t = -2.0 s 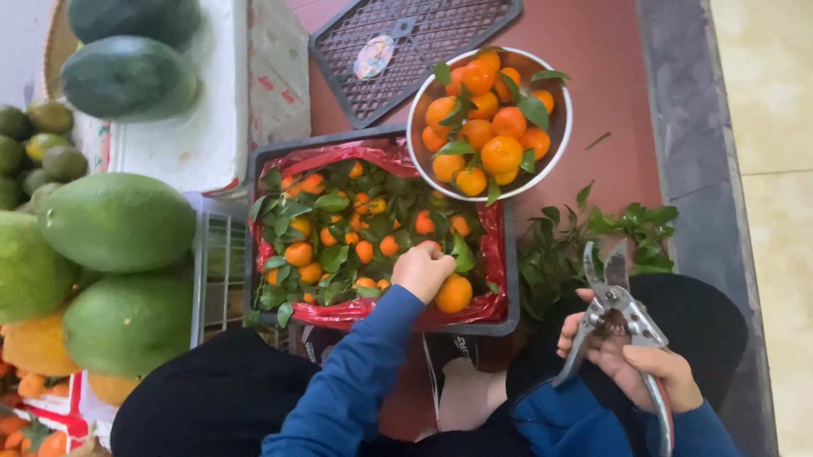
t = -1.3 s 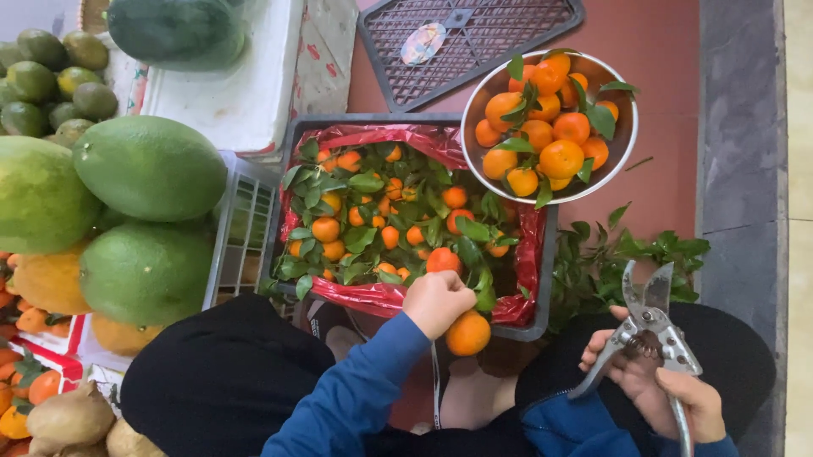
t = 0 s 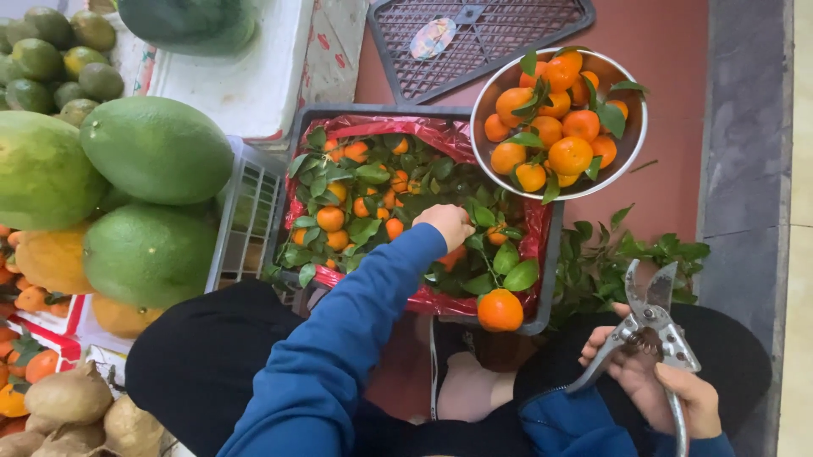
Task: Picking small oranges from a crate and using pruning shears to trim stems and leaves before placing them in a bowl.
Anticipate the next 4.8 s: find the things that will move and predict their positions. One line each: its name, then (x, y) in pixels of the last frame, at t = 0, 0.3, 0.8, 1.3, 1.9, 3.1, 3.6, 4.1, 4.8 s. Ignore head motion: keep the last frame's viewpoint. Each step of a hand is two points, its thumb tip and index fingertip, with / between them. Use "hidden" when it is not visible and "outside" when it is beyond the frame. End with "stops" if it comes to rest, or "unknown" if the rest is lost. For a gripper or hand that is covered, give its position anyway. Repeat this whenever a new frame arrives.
pruning shears: (649, 321) (647, 317) (638, 323) (640, 343) (561, 333) (502, 313) (497, 302) (492, 309) (495, 317)
leafy branch of oranges: (493, 269) (495, 269) (407, 206) (400, 229) (402, 217) (372, 226) (376, 228) (387, 220) (424, 221)
left hand: (468, 232)/(461, 230) (464, 227)/(456, 226) (381, 192)/(357, 196) (362, 186)/(338, 193) (361, 182)/(338, 191) (333, 188)/(314, 203) (333, 191)/(314, 207) (343, 200)/(326, 215) (379, 201)/(368, 204)
right hand: (663, 372)/(620, 305) (661, 367)/(619, 301) (650, 376)/(610, 315) (645, 381)/(612, 328) (541, 375)/(554, 306) (497, 358)/(514, 290) (497, 348)/(504, 288) (511, 333)/(486, 282) (506, 341)/(486, 292)

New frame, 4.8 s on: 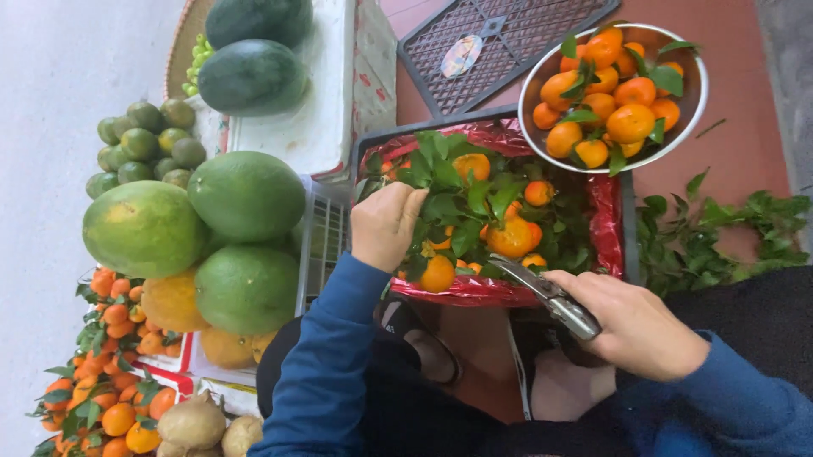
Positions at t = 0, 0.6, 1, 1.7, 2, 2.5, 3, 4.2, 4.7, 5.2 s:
pruning shears: (559, 302) (568, 292) (514, 268) (456, 228) (449, 221) (452, 220) (465, 222) (688, 280) (719, 299) (706, 296)
leafy branch of oranges: (470, 209) (493, 203) (449, 189) stops
small orange with a leaf: (437, 273) (445, 243) (426, 227) (411, 221) (408, 224) (411, 223) (402, 224) (638, 217) (656, 213) (649, 214)
left hand: (421, 194)/(411, 199) (459, 177)/(455, 180) (431, 244)/(413, 237) (421, 230)/(402, 221) (417, 233)/(399, 221) (418, 233)/(401, 221) (413, 235)/(392, 219) (657, 239)/(634, 182) (689, 247)/(655, 182) (687, 251)/(651, 182)
right hand: (575, 328)/(547, 277) (575, 332)/(561, 274) (510, 310)/(506, 257) (448, 255)/(459, 249) (443, 247)/(453, 245) (447, 253)/(456, 241) (454, 256)/(461, 237) (644, 323)/(687, 257) (667, 333)/(711, 269) (658, 330)/(700, 267)

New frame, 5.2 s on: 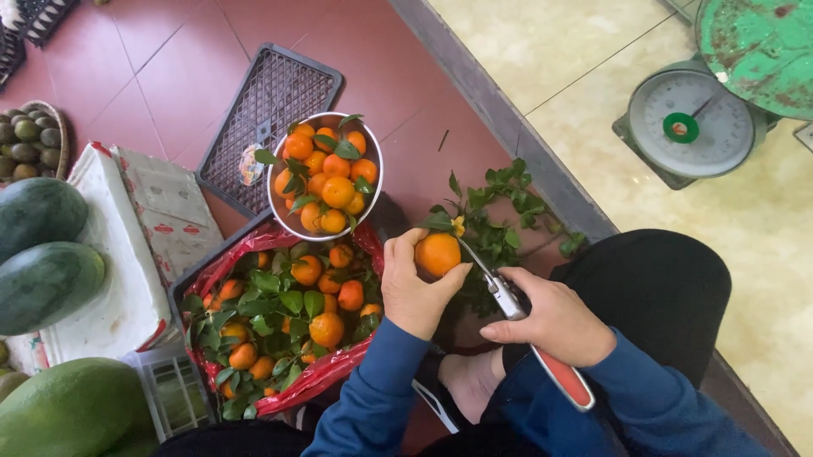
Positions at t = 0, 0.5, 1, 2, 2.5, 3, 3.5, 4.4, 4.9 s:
small orange with a leaf: (437, 254) (433, 253) (435, 256) (436, 260) (435, 259) (436, 261) (431, 270) (321, 243) (307, 186)
left hand: (472, 269)/(426, 232) (466, 267)/(422, 234) (469, 268)/(423, 234) (469, 273)/(426, 240) (466, 268)/(425, 240) (463, 268)/(426, 244) (437, 266)/(425, 256) (327, 261)/(304, 228) (323, 201)/(291, 173)
right hand: (481, 337)/(498, 274) (480, 339)/(497, 271) (481, 336)/(495, 271) (488, 332)/(497, 273) (483, 333)/(494, 276) (494, 325)/(503, 277) (493, 335)/(492, 286) (501, 283)/(485, 287) (505, 295)/(495, 298)

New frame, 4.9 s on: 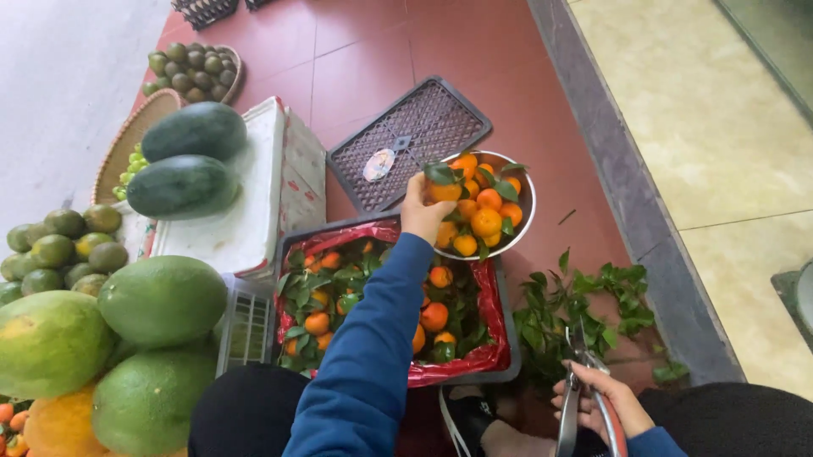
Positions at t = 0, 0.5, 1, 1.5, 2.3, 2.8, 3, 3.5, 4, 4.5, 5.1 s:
pruning shears: (584, 368) (655, 341) (603, 338) (626, 355) (636, 362) (472, 318) (467, 313) (461, 306) (469, 175) (493, 160) (498, 162)
leafy branch of oranges: (404, 284) (404, 284) (404, 284) (404, 284) (431, 296) (434, 285) (436, 286) (416, 274) (412, 133) (439, 118) (444, 122)
small orange with a leaf: (443, 189) (457, 199) (452, 212) (501, 198) (501, 198) (501, 198) (501, 198) (501, 198) hidden hidden hidden
left hand: (450, 207)/(433, 173) (464, 218)/(448, 174) (456, 230)/(448, 193) (412, 264)/(408, 260) (387, 282)/(385, 277) (402, 255)/(403, 254) (404, 257)/(406, 255) (402, 246)/(396, 246) (399, 112)/(383, 111) (430, 101)/(416, 98) (425, 100)/(413, 100)
right hand: (584, 368)/(567, 366) (670, 353)/(634, 320) (610, 344)/(586, 334) (634, 356)/(609, 347) (644, 377)/(618, 358) (499, 346)/(481, 306) (495, 328)/(475, 296) (504, 321)/(469, 288) (509, 186)/(478, 151) (526, 170)/(509, 141) (523, 183)/(510, 152)

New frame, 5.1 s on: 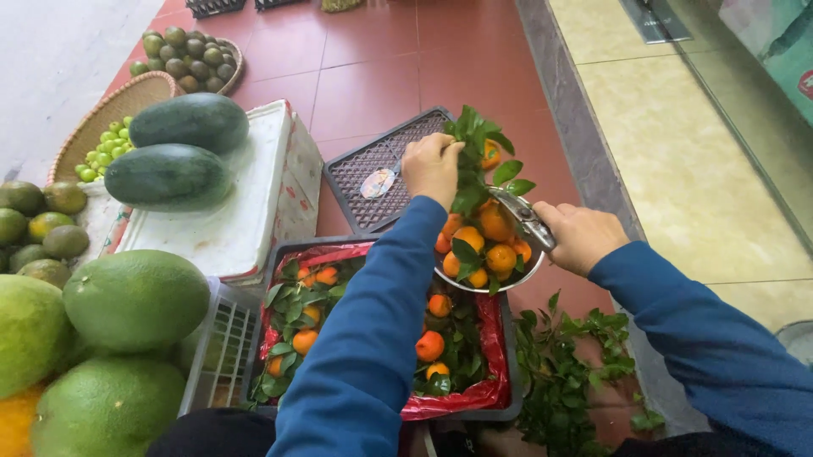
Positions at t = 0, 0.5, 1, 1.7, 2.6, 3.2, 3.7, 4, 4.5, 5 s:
pruning shears: (528, 218) (526, 237) (505, 201) (509, 199) (507, 195) (503, 181) (563, 210) (561, 218) (556, 219) (555, 240)
leafy branch of oranges: (481, 171) (442, 188) (450, 205) (463, 196) (464, 186) (456, 173) (477, 175) (484, 170) (486, 166) (475, 167)
left hand: (464, 146)/(452, 145) (391, 162)/(387, 158) (412, 174)/(411, 169) (448, 169)/(446, 166) (443, 161)/(439, 158) (447, 151)/(436, 148) (543, 169)/(537, 171) (549, 171)/(541, 180) (550, 166)/(538, 176) (462, 128)/(457, 127)
right hand: (554, 244)/(542, 210) (553, 267)/(536, 225) (544, 210)/(516, 177) (540, 198)/(513, 173) (543, 195)/(521, 177) (533, 185)/(512, 161) (584, 220)/(586, 200) (581, 234)/(579, 207) (579, 239)/(576, 212) (577, 263)/(571, 236)

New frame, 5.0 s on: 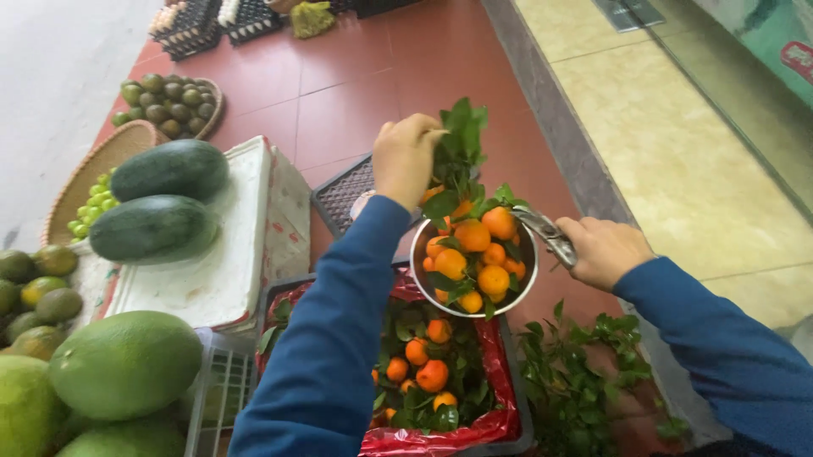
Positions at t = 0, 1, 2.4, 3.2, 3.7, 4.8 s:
pruning shears: (550, 236) (501, 251) (491, 244) (465, 232) (458, 239) (459, 244)
leafy branch of oranges: (457, 171) (421, 213) (427, 217) (426, 208) (422, 216) (418, 218)
left hand: (441, 134)/(436, 133) (385, 177)/(381, 182) (410, 180)/(410, 182) (414, 166)/(410, 166) (411, 187)/(405, 184) (402, 186)/(395, 186)
right hand: (574, 258)/(565, 231) (535, 275)/(504, 246) (517, 261)/(487, 230) (483, 250)/(461, 215) (474, 246)/(469, 236) (481, 251)/(476, 236)

